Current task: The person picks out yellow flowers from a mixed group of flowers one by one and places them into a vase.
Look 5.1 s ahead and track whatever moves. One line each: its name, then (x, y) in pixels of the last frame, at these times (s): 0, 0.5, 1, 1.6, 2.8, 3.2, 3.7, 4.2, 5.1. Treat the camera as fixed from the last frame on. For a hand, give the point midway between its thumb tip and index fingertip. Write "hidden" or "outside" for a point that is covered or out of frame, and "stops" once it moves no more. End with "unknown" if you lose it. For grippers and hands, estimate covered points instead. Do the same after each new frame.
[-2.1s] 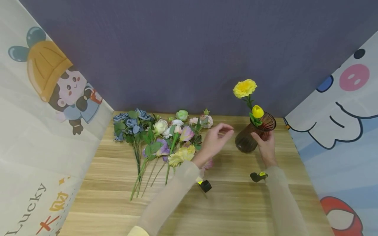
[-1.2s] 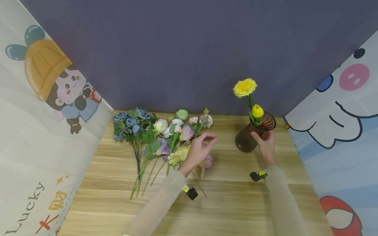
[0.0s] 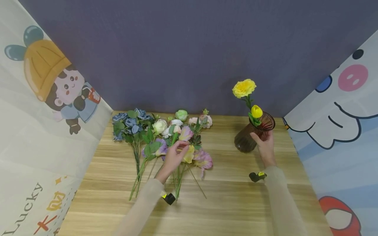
cream yellow rose: (159, 127) (159, 127) (159, 127) (159, 127) (157, 129) (157, 129) (157, 129) (156, 126) (159, 118)
left hand: (190, 146) (176, 150) (163, 149) (156, 147) (150, 147) (149, 148) (149, 148) (148, 145) (153, 139)

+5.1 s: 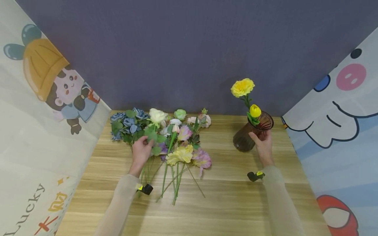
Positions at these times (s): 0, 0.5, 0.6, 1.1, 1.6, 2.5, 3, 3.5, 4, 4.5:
cream yellow rose: (157, 117) (159, 113) (159, 112) (158, 108) (161, 105) (170, 93) (172, 87) (169, 90) (164, 98) (177, 98)
left hand: (152, 139) (155, 136) (156, 136) (159, 133) (163, 130) (179, 121) (186, 115) (194, 113) (199, 109) (211, 110)

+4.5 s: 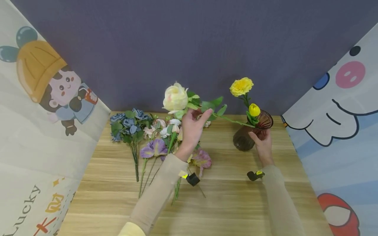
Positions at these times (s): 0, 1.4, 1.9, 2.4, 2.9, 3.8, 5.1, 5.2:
cream yellow rose: (176, 98) (202, 91) (209, 97) (218, 108) (228, 122) (230, 121) (240, 121) (240, 121)
left hand: (211, 110) (227, 107) (233, 112) (235, 112) (238, 120) stops

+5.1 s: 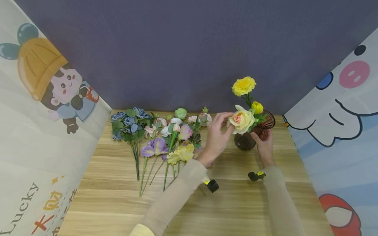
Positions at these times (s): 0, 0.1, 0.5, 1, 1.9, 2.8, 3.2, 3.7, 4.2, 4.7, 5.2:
cream yellow rose: (242, 121) (242, 121) (244, 120) (250, 116) (239, 112) (252, 114) stops
left hand: (237, 119) (238, 119) (238, 118) (252, 126) (243, 120) (240, 122) (233, 128) (225, 138) (216, 148) (207, 155) (198, 160)

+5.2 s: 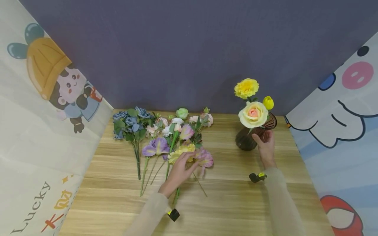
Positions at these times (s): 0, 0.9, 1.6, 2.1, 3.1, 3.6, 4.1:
pale yellow iris: (181, 152) (181, 152) (183, 154) (183, 154) (186, 149) (184, 145) (186, 142)
left hand: (199, 160) (189, 166) (186, 167) (190, 165) (189, 160) (189, 155) (190, 152)

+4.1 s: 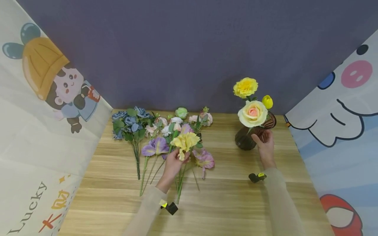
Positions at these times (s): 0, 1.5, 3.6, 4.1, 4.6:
pale yellow iris: (185, 142) (197, 140) hidden hidden (239, 115)
left hand: (190, 151) (202, 144) unknown

